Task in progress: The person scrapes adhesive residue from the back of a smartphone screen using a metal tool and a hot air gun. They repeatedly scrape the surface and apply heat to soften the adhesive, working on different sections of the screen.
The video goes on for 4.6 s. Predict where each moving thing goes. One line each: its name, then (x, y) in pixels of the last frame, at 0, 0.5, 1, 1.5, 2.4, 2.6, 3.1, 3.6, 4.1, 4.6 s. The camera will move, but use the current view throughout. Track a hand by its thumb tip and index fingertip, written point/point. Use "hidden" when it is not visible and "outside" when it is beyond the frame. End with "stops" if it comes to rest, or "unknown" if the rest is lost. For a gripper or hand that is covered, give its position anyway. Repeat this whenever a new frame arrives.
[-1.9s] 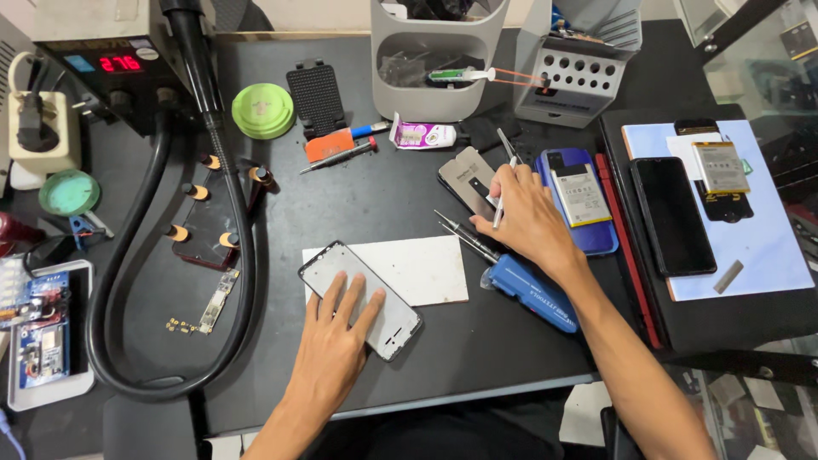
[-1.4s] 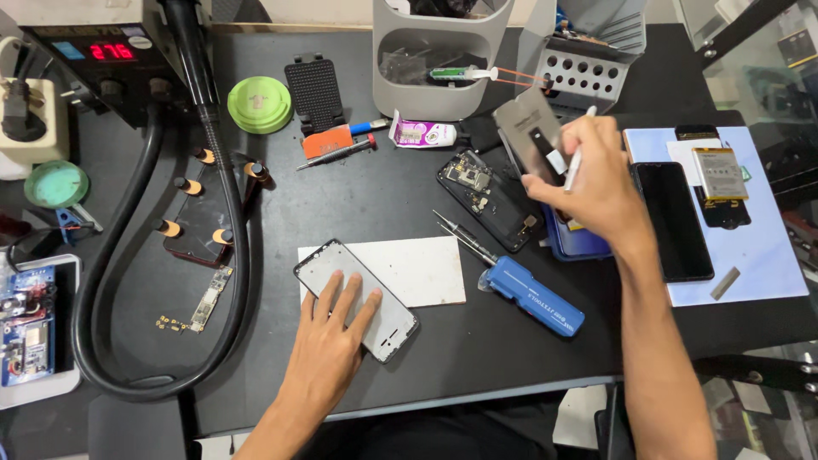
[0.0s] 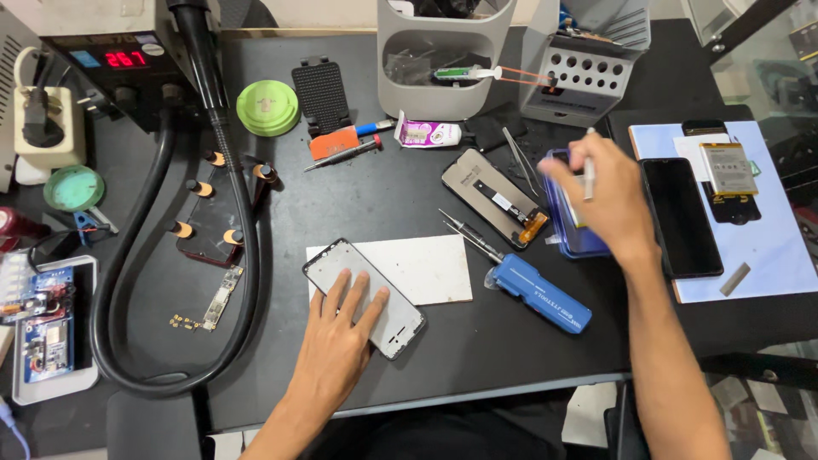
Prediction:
gray phone frame with black rim: (364, 298) (364, 298) (364, 298) (364, 298) (364, 298) (364, 298) (364, 298) (365, 293) (365, 254) (334, 290)
silver craft knife: (589, 169) (515, 287) (441, 332) (446, 356) (444, 350) (429, 338) (432, 350) (442, 315) (448, 300) (427, 323)
left hand: (358, 340)/(382, 288) (358, 340)/(377, 290) (348, 342)/(373, 292) (347, 342)/(371, 289) (356, 335)/(375, 290) (351, 342)/(374, 293) (350, 341)/(371, 296) (358, 330)/(377, 290) (291, 253)/(332, 217) (306, 272)/(340, 266)
right hand: (544, 167)/(581, 169) (499, 264)/(500, 262) (423, 330)/(427, 319) (426, 345)/(434, 338) (422, 341)/(429, 335) (414, 335)/(421, 329) (410, 340)/(420, 337) (416, 315)/(409, 295) (406, 292)/(394, 286) (409, 308)/(404, 288)

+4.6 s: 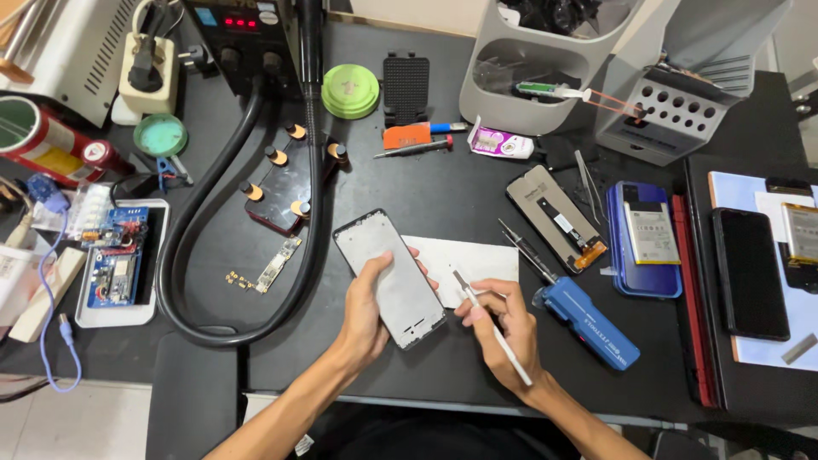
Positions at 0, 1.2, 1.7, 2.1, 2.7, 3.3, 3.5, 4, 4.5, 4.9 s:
silver craft knife: (492, 327) (459, 346) (463, 347) (461, 341) (461, 344) (460, 342) (458, 344) (461, 351) (466, 355) (464, 348)
right hand: (476, 309)/(474, 289) (436, 330)/(444, 323) (439, 327)/(447, 320) (441, 326)/(447, 318) (440, 328)/(447, 320) (440, 325)/(443, 316) (437, 325)/(442, 318) (441, 333)/(450, 330) stops

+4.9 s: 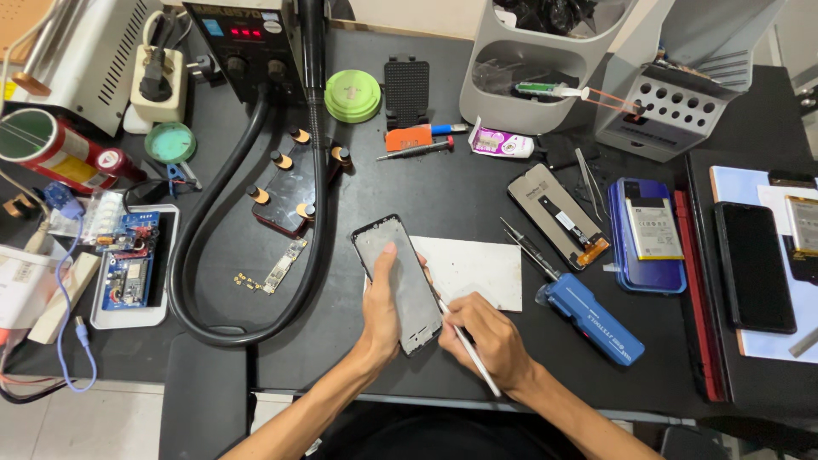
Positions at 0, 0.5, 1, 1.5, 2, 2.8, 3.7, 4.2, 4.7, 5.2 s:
silver craft knife: (465, 341) (467, 349) (467, 347) (464, 365) (471, 359) (479, 363) (472, 349) (464, 342) (458, 334) (466, 337)
left hand: (387, 248)/(420, 262) (386, 248)/(419, 263) (386, 249)/(416, 261) (362, 242)/(405, 256) (365, 245)/(404, 256) (372, 248)/(410, 257) (375, 249)/(414, 259) (373, 250)/(413, 260) (371, 250)/(412, 260) (365, 245)/(410, 252)
right hand: (446, 328)/(453, 321) (445, 327)/(451, 321) (443, 323)/(450, 319) (439, 349)/(449, 339) (450, 340)/(458, 334) (454, 338)/(463, 334) (445, 327)/(453, 321) (437, 322)/(446, 316) (434, 317)/(443, 310) (445, 326)/(448, 313)

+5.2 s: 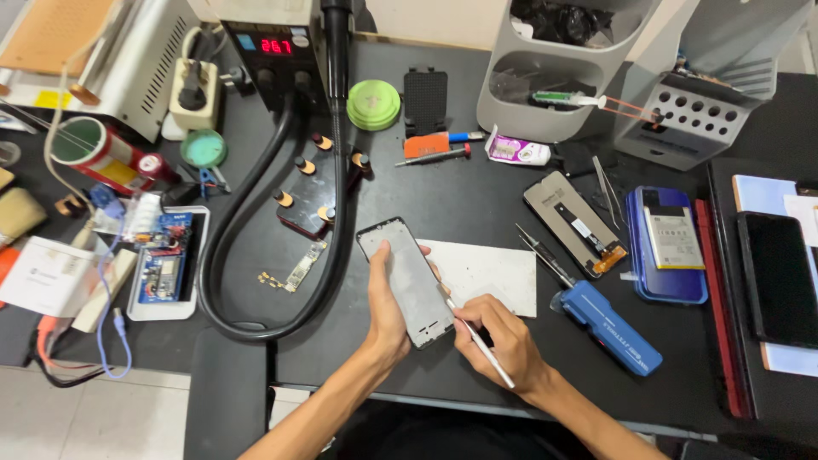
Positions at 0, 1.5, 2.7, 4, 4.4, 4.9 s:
gray phone frame with black rim: (405, 281) (442, 280) (453, 287) (451, 300) (449, 303) (447, 309)
silver craft knife: (477, 337) (509, 328) (517, 323) (522, 338) (518, 341) (513, 345)
left hand: (382, 246)/(425, 254) (423, 254)/(463, 252) (435, 265)/(470, 262) (407, 276)/(457, 247) (403, 275)/(461, 266) (402, 281)/(456, 266)
right hand: (457, 326)/(460, 313) (491, 314)/(495, 303) (495, 307)/(502, 299) (497, 317)/(503, 305) (493, 320)/(501, 312) (486, 323)/(496, 316)

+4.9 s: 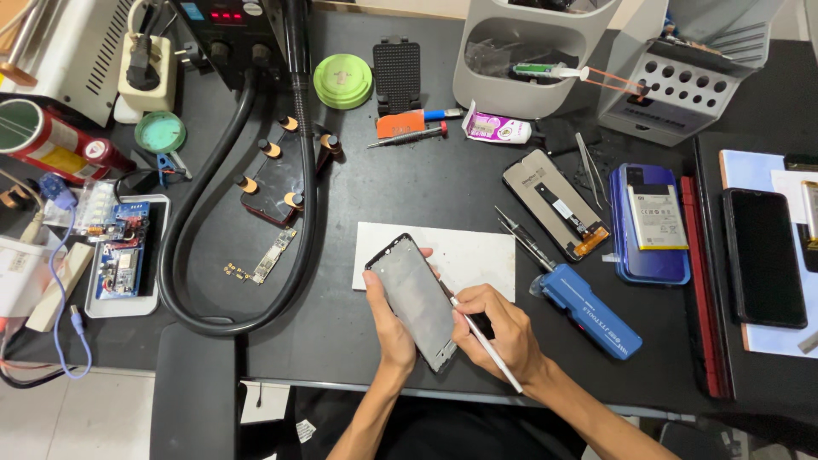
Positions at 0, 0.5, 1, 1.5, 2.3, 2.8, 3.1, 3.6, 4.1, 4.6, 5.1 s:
silver craft knife: (482, 339) (478, 330) (476, 329) (480, 339) (470, 322) (488, 341) (486, 340) (479, 328) (474, 324) (463, 320) (463, 323)
left hand: (363, 273)/(423, 254) (364, 274)/(424, 256) (364, 276)/(424, 259) (366, 279)/(424, 263) (368, 282)/(425, 265) (367, 279)/(426, 261) (366, 279)/(425, 261) (369, 280)/(427, 263) (371, 282)/(427, 266) (368, 285)/(426, 269) (368, 289)/(427, 272)
right hand: (454, 315)/(464, 308) (454, 314)/(462, 304) (456, 316)/(463, 308) (452, 317)/(461, 311) (452, 309)/(457, 300) (459, 318)/(465, 310) (460, 317)/(467, 309) (457, 314)/(462, 303) (449, 304)/(456, 295) (445, 304)/(449, 295) (441, 308)/(446, 298)

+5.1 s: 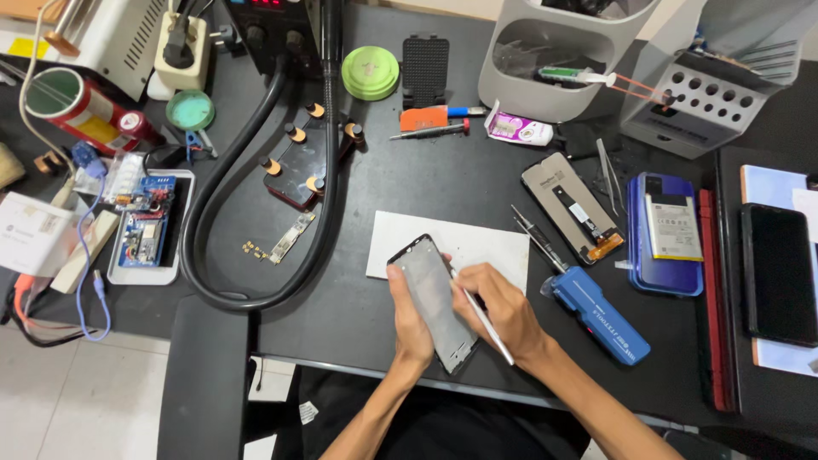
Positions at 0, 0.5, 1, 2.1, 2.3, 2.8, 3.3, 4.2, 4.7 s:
gray phone frame with black rim: (432, 302) (411, 291) (415, 291) (420, 294) (419, 294) (427, 298) (461, 313) (464, 296) (431, 286)
silver craft knife: (478, 310) (481, 339) (478, 333) (481, 333) (481, 333) (480, 325) (493, 309) (505, 296) (472, 252)
left hand: (387, 271)/(444, 261) (363, 264)/(396, 228) (364, 267)/(398, 232) (368, 269)/(402, 234) (369, 269)/(402, 234) (378, 272)/(410, 237) (411, 276)/(443, 245) (443, 188)/(522, 218) (403, 211)/(448, 220)
right hand: (457, 296)/(463, 285) (454, 322)/(463, 309) (455, 311)/(462, 303) (458, 311)/(463, 303) (458, 312)/(464, 302) (457, 305)/(463, 296) (472, 291)/(476, 280) (508, 275)/(501, 248) (478, 232)/(476, 218)

